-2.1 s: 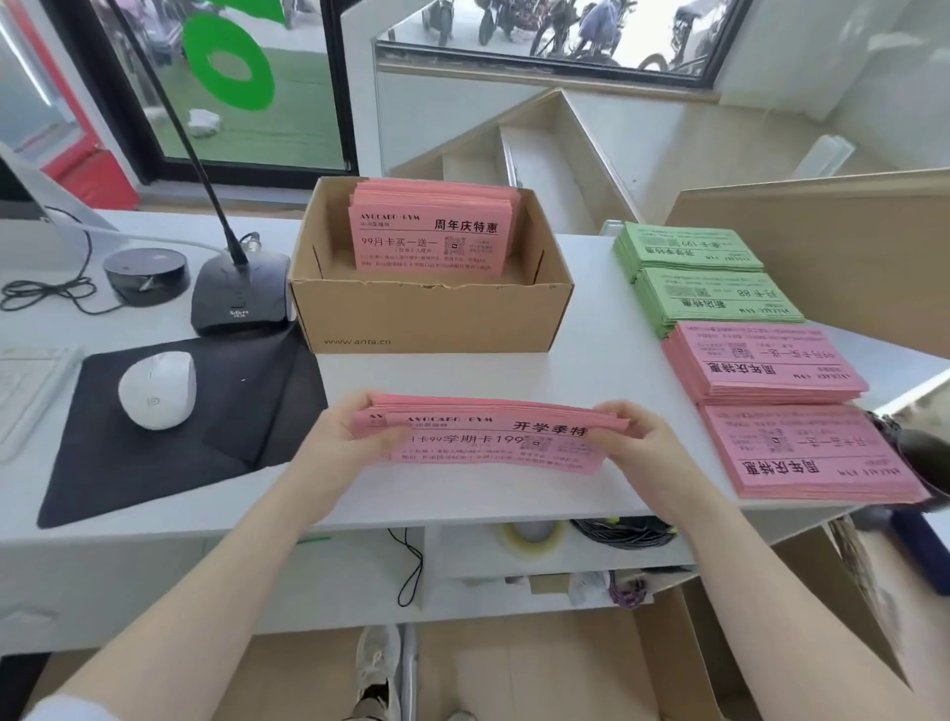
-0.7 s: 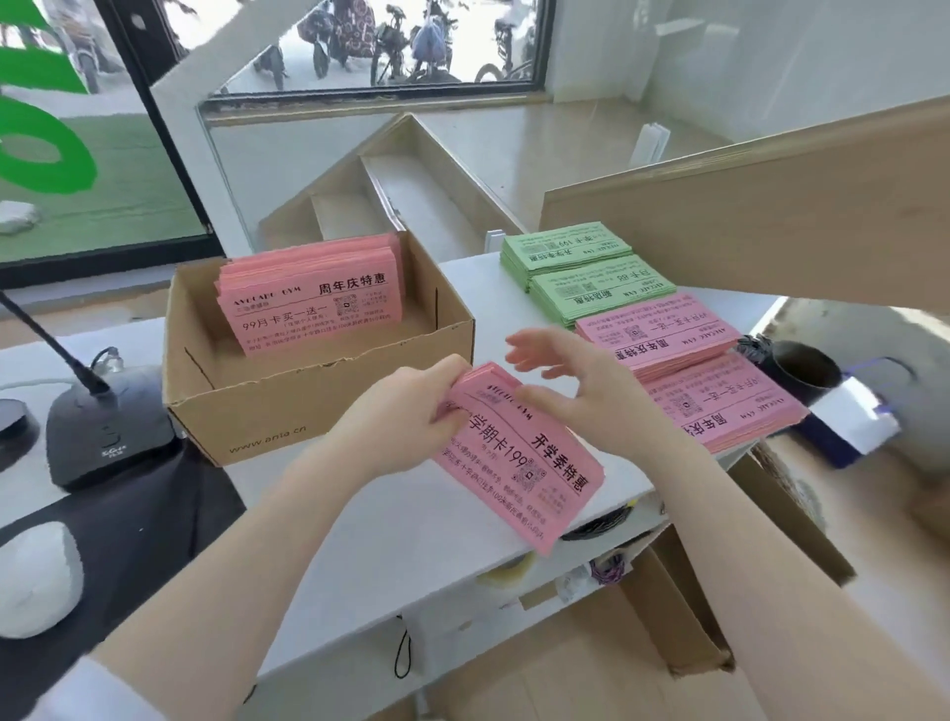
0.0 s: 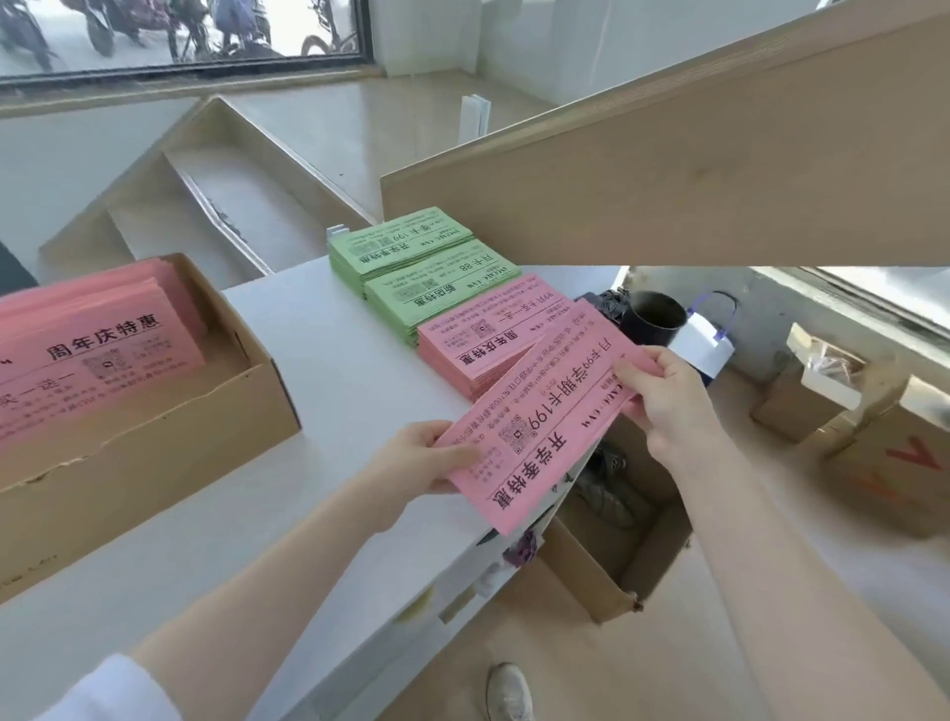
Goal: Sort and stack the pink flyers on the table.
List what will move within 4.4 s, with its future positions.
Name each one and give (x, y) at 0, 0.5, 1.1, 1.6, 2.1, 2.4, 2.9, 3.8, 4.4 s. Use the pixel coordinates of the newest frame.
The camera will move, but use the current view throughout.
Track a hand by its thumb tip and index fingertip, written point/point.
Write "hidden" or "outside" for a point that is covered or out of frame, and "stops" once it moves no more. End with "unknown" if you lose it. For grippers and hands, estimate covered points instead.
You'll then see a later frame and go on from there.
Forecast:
pink back-to-school flyer bundle: (542, 413) (561, 394) (557, 394) (551, 378) stops
pink anniversary flyer bundle: (82, 361) (82, 361) (82, 361) (82, 361) (82, 361) (70, 396) (137, 404) (180, 467) (189, 462)
left hand: (482, 452)/(486, 439) (500, 390)/(488, 399) (514, 403)/(481, 393) (468, 401)/(479, 381) (4, 409)/(38, 389) outside outside outside (27, 413)/(71, 379)
right hand: (615, 360)/(616, 357) (612, 364)/(622, 361) (615, 343)/(596, 331) (549, 345)/(546, 351) (165, 349)/(146, 358) (47, 354)/(5, 332) (139, 370)/(101, 350) (187, 451)/(135, 402) (185, 445)/(195, 381)

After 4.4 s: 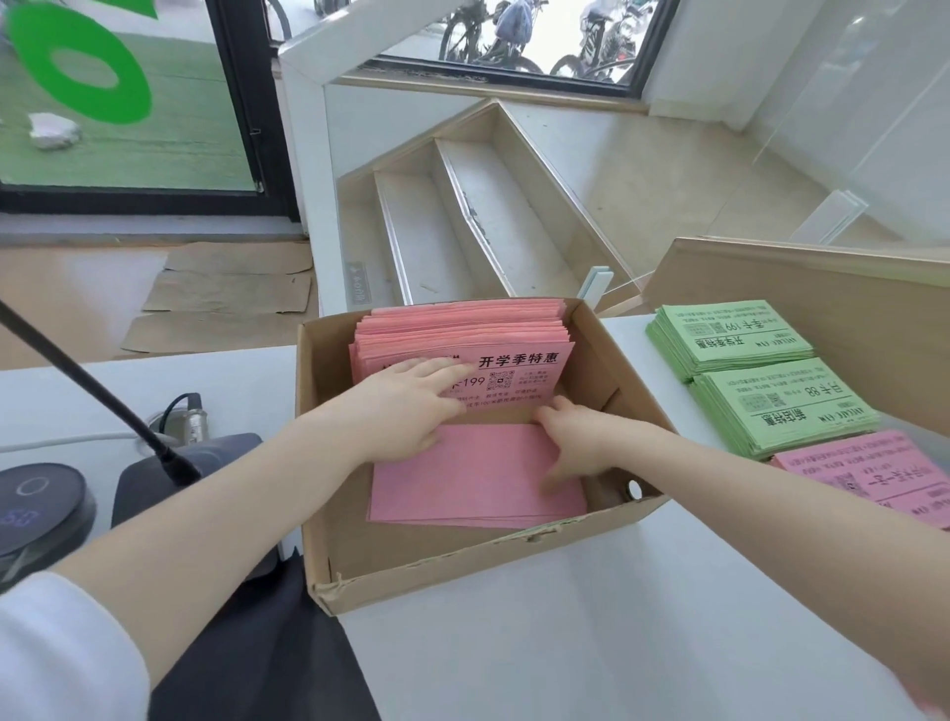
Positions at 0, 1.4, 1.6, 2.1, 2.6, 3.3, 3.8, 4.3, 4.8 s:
pink anniversary flyer bundle: (475, 476) (472, 387) (454, 390) (471, 399) (460, 395) (462, 430) (464, 463) (469, 464) (503, 369)
left hand: (450, 420)/(476, 395) (441, 348)/(469, 330) (436, 362)/(445, 281) (455, 397)/(443, 315) (449, 381)/(444, 328) (426, 397)/(437, 346) (406, 411)/(431, 362) (417, 412)/(448, 411) (472, 390)/(472, 321)
right hand: (534, 490)/(536, 419) (549, 347)/(567, 311) (484, 379)/(500, 281) (505, 411)/(501, 347) (494, 391)/(491, 343) (506, 405)/(480, 348) (496, 462)/(498, 395) (553, 442)/(555, 426) (598, 354)/(591, 335)

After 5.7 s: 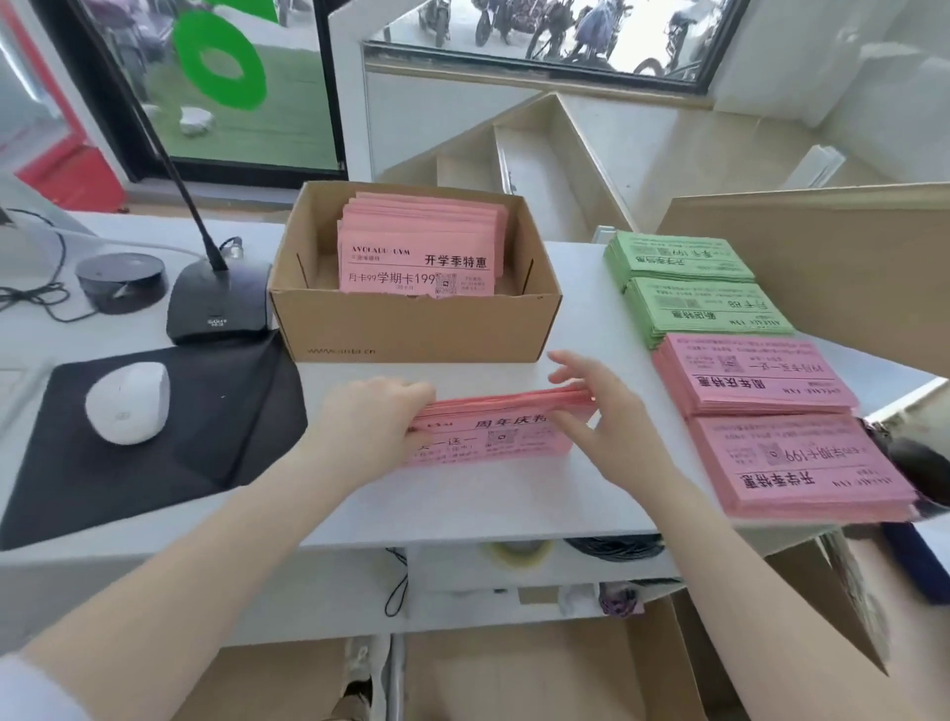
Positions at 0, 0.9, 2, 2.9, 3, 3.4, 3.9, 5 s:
pink anniversary flyer bundle: (490, 428) (486, 409) (669, 437) (797, 461) (793, 460) (774, 461) (791, 458) (801, 450)
left hand: (434, 414)/(422, 397) (413, 416)/(412, 384) (712, 396)/(730, 368) (733, 430)/(722, 408) (725, 425)/(704, 405) (740, 435)/(701, 404) (787, 500)/(718, 411) (693, 361)/(689, 338)
right hand: (550, 416)/(541, 367) (545, 420)/(544, 387) (803, 389)/(833, 379) (877, 438)/(871, 433) (881, 446)/(870, 436) (864, 454)/(860, 436) (854, 507)/(875, 434) (798, 363)/(789, 359)

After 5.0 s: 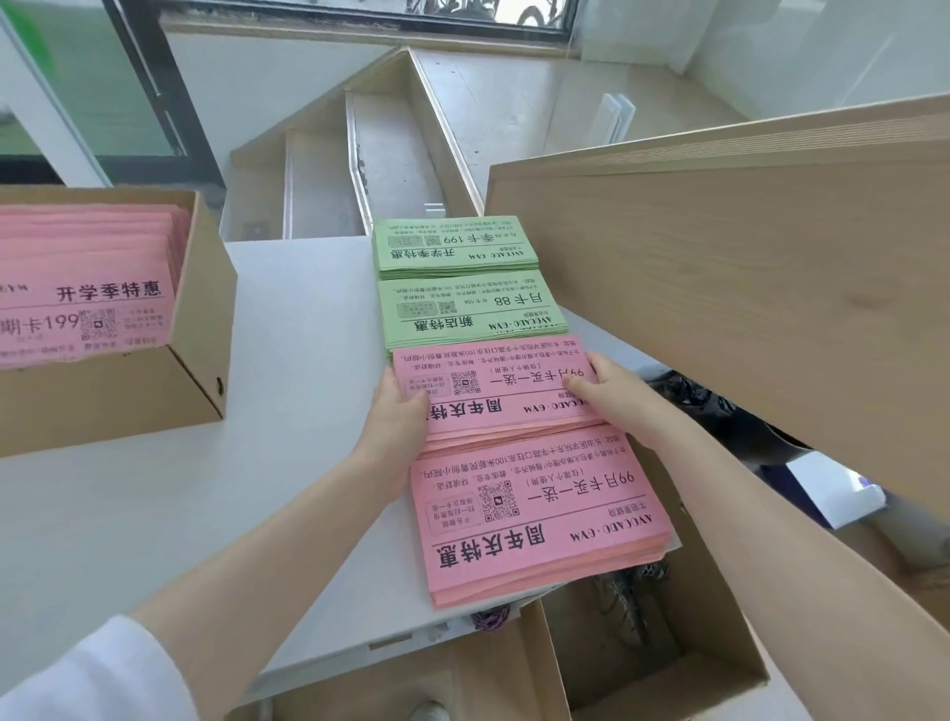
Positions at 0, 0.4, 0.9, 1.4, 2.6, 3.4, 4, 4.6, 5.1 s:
pink back-to-school flyer bundle: (74, 305) (74, 305) (74, 305) (99, 332) outside (125, 579) (132, 561) (20, 562) (432, 439)
left hand: (423, 392)/(425, 360) (418, 396)/(379, 352) outside/(4, 320) (1, 335)/(62, 239) outside outside outside outside (317, 465)/(334, 429)
right hand: (561, 372)/(563, 363) (561, 365)/(586, 342) (123, 306)/(111, 303) (131, 291)/(163, 292) (5, 315)/(25, 263) (179, 601)/(187, 560) (168, 595)/(176, 559) outside (505, 395)/(516, 391)

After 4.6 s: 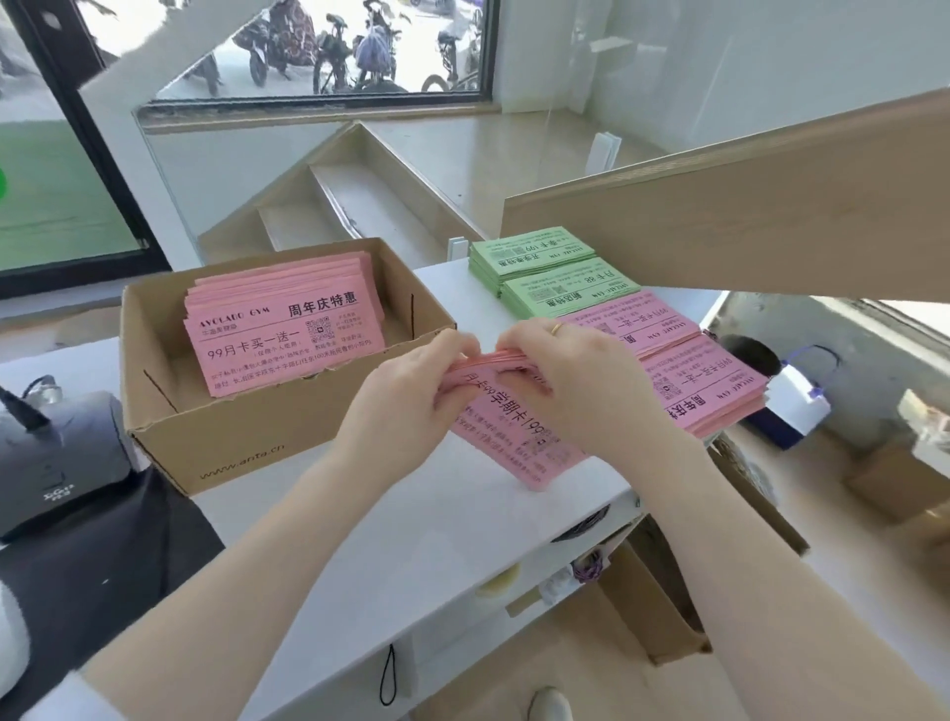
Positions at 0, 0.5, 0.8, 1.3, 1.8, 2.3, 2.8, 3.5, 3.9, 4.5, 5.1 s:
pink back-to-school flyer bundle: (512, 421) (625, 350) (634, 326) (627, 332) stops
pink anniversary flyer bundle: (285, 334) (285, 334) (285, 334) (285, 334) (285, 334) (285, 334) (285, 334) (298, 338) (301, 338) (415, 314) (480, 468)
left hand: (478, 384)/(484, 356) (561, 385)/(563, 361) (573, 317)/(564, 311) (566, 328)/(538, 329) (592, 336)/(553, 333) (478, 325)/(494, 313) (251, 286)/(264, 266) (271, 359)/(283, 269) (275, 350)/(283, 264) (382, 297)/(377, 259) (412, 499)/(418, 473)
right hand: (498, 364)/(503, 352) (669, 310)/(677, 304) (679, 313)/(687, 305) (676, 314)/(674, 306) (678, 315)/(675, 314) (516, 320)/(499, 305) (305, 327)/(316, 308) (350, 292)/(346, 284) (330, 314)/(314, 306) (477, 290)/(459, 277) (554, 435)/(543, 422)

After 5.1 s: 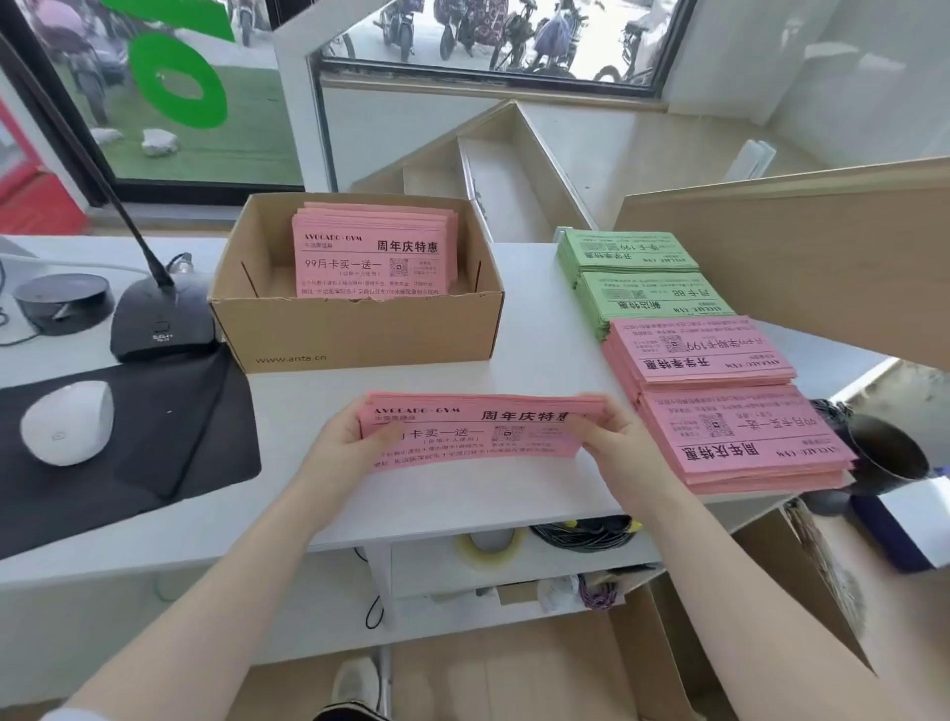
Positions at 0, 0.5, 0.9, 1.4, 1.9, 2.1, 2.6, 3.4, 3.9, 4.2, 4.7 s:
pink anniversary flyer bundle: (478, 427) (495, 420) (512, 441) (630, 456) (744, 424) (730, 433) (721, 436) (731, 437) stops
left hand: (405, 430)/(418, 409) (411, 416)/(424, 386) (477, 361)/(490, 354) (593, 471)/(608, 465) (681, 375)/(676, 376) (677, 384)/(668, 381) (681, 425)/(650, 389) (667, 354)/(619, 329) (558, 330)/(578, 307) (377, 214)/(398, 201) (333, 243)/(371, 214)
right hand: (564, 423)/(555, 405) (561, 424)/(556, 404) (556, 364)/(551, 352) (722, 399)/(722, 390) (840, 423)/(836, 417) (831, 422)/(828, 420) (814, 418)/(797, 407) (760, 354)/(763, 365) (617, 299)/(606, 292) (447, 241)/(435, 233) (430, 251)/(429, 249)

